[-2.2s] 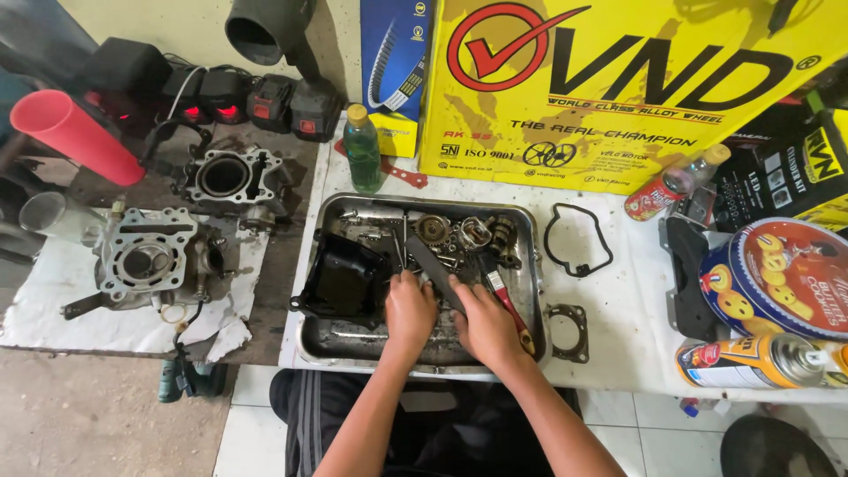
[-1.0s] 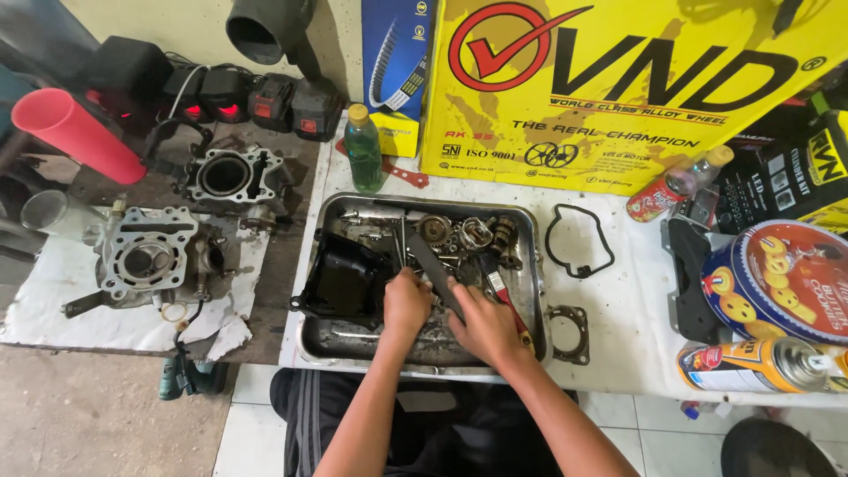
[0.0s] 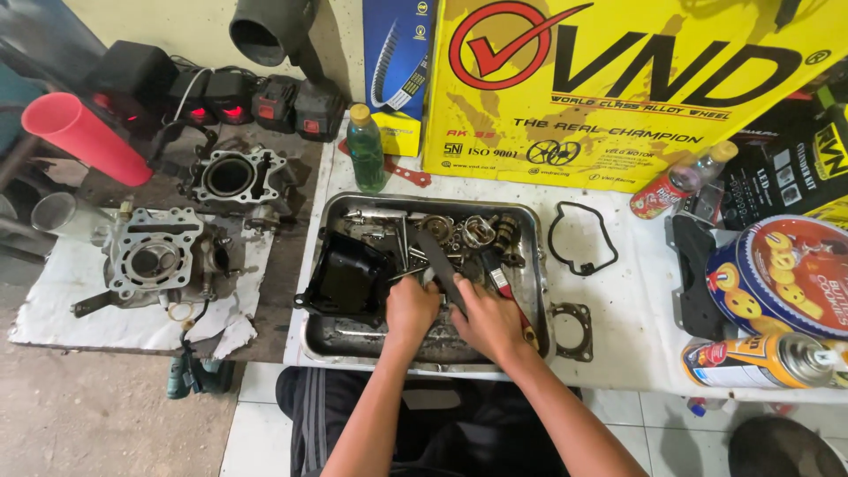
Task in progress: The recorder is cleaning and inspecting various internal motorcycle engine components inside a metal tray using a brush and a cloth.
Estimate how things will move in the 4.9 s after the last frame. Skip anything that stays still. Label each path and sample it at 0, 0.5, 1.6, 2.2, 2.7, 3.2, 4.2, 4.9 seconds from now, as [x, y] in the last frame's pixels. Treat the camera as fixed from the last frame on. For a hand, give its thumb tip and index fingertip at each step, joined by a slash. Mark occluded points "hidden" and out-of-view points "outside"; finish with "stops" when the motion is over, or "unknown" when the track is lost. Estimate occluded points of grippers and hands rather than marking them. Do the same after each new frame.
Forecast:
long dark flat file: [443, 269] [430, 266] [462, 255] [479, 258] [459, 267] [442, 277] [447, 265] [442, 265]
C-shaped silver metal plate: hidden hidden [436, 274] [457, 278] [439, 281] [435, 291] [437, 281] [435, 281]
left hand: [431, 288]/[419, 297] [426, 287]/[418, 299] [441, 288]/[409, 278] [455, 286]/[450, 290] [430, 282]/[432, 279] stops
right hand: [455, 310]/[458, 278] [446, 301]/[445, 274] [461, 292]/[471, 268] [486, 284]/[486, 265] [466, 307]/[476, 275] [454, 311]/[453, 283] [455, 304]/[456, 274] [458, 296]/[459, 272]

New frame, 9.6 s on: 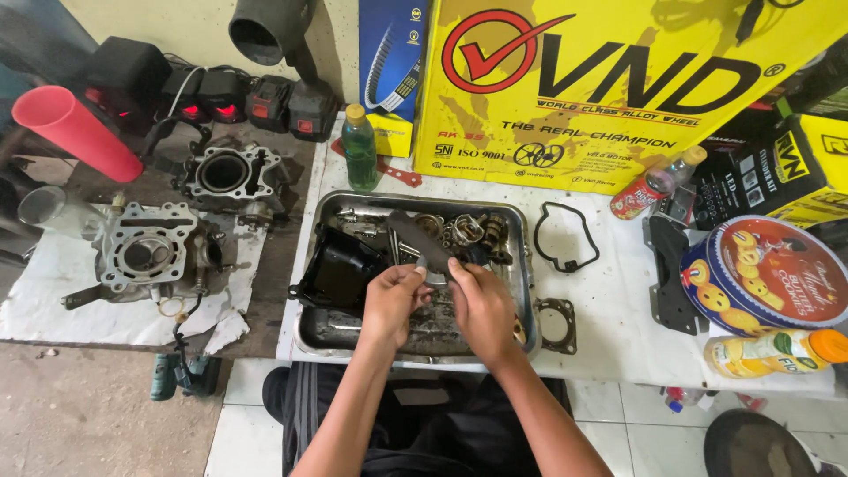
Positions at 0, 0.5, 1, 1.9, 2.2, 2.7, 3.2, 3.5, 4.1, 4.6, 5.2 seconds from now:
long dark flat file: [428, 249] [429, 247] [443, 247] [450, 243] [434, 251] [431, 262] [428, 263] [433, 263] [423, 255] [423, 255] [428, 263]
left hand: [421, 269]/[422, 271] [423, 269]/[423, 270] [420, 267]/[422, 271] [421, 270]/[423, 274] [422, 270]/[425, 274] [425, 275]/[426, 279] [438, 282]/[421, 290] [435, 286]/[420, 285] [427, 286]/[420, 277] stops
right hand: [454, 281]/[451, 258] [451, 279]/[447, 255] [455, 278]/[458, 253] [461, 278]/[465, 255] [447, 284]/[447, 261] [443, 296]/[445, 274] [439, 298]/[440, 277] [440, 296]/[441, 274] [438, 294]/[439, 269] [433, 291]/[434, 263] [445, 304]/[447, 276]

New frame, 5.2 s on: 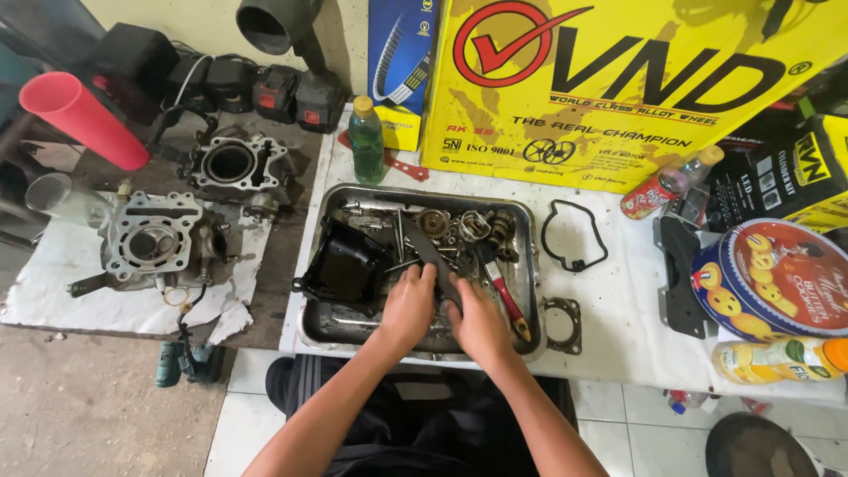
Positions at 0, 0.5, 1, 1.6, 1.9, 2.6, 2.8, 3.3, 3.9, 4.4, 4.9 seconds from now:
long dark flat file: [433, 265] [441, 272] [437, 265] [440, 275] [429, 259] [431, 257] [438, 266] [434, 264] [471, 259] [494, 256] [499, 253]
C-shaped silver metal plate: hidden hidden hidden hidden hidden hidden hidden hidden [428, 267] [446, 272] [446, 285]
left hand: [428, 292]/[427, 278] [426, 281]/[423, 275] [418, 288]/[423, 270] [417, 283]/[423, 274] [420, 287]/[426, 278] [422, 288]/[427, 279] [419, 286]/[424, 277] [421, 290]/[427, 280] [416, 282]/[413, 273] [424, 292]/[431, 283] [425, 318]/[426, 289]
right hand: [449, 306]/[452, 278] [454, 313]/[456, 286] [451, 307]/[453, 281] [453, 315]/[454, 288] [441, 301]/[442, 274] [447, 298]/[445, 272] [455, 310]/[455, 283] [447, 302]/[448, 278] [476, 303]/[483, 274] [480, 273]/[488, 256] [475, 285]/[487, 254]

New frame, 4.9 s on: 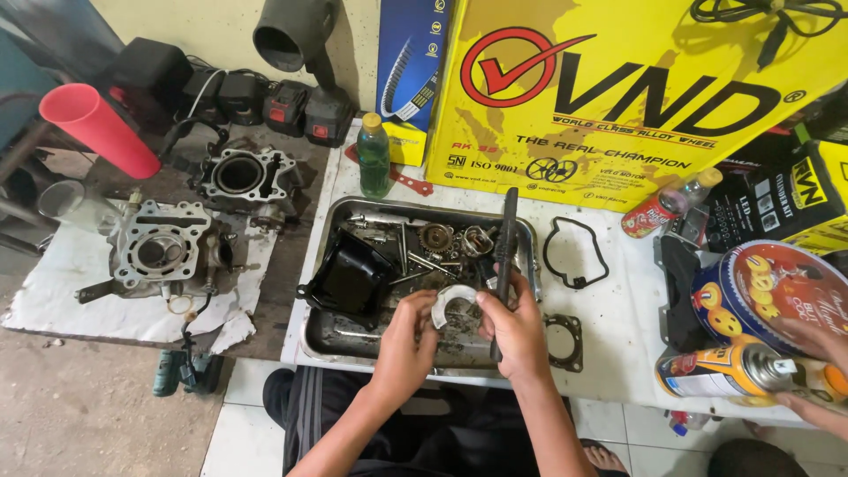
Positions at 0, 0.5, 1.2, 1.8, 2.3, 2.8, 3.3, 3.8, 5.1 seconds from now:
long dark flat file: [504, 268] [506, 265] [497, 257] [502, 258] [487, 259] [496, 257] [448, 297] [450, 288] [448, 289]
C-shaped silver metal plate: [450, 298] [450, 306] [470, 314] [463, 313] [462, 315] [453, 313] [438, 314] stops
left hand: [429, 330]/[431, 301] [438, 322]/[445, 306] [452, 327]/[462, 317] [449, 327]/[456, 318] [452, 329]/[456, 320] [442, 327]/[449, 317] [428, 316]/[431, 296] stops
right hand: [479, 299]/[492, 268] [479, 298]/[496, 266] [471, 327]/[498, 272] [479, 312]/[508, 265] [470, 312]/[496, 263] [473, 308]/[510, 263] [464, 338]/[473, 306] [464, 333]/[473, 303] [462, 331]/[470, 304]

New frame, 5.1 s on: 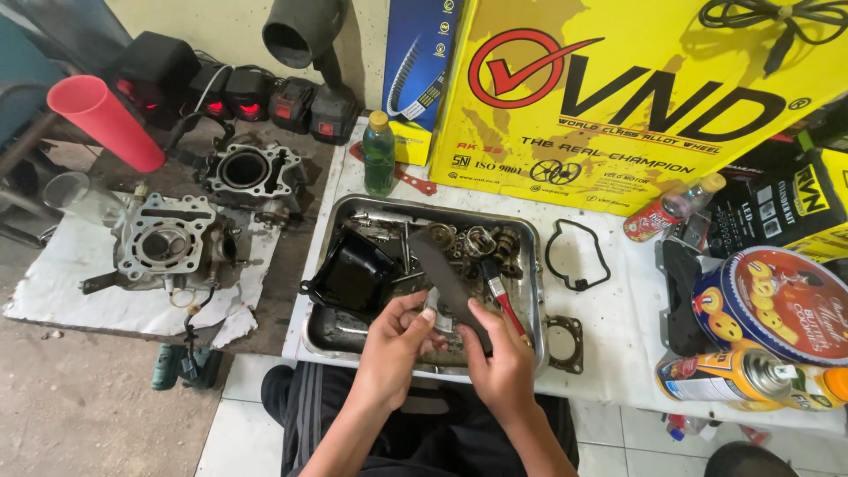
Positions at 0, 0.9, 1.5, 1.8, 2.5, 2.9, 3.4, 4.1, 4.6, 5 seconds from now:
long dark flat file: [450, 289] [444, 298] [480, 275] [466, 283] [449, 290] [471, 276] [442, 283] [444, 291] [439, 285] [436, 280]
right hand: [463, 331]/[473, 304] [462, 339]/[466, 313] [484, 317]/[500, 296] [474, 324]/[488, 303] [464, 328]/[473, 306] [472, 318]/[489, 296] [450, 319]/[455, 292] [453, 326]/[459, 300] [447, 323]/[452, 298] [444, 322]/[448, 299]

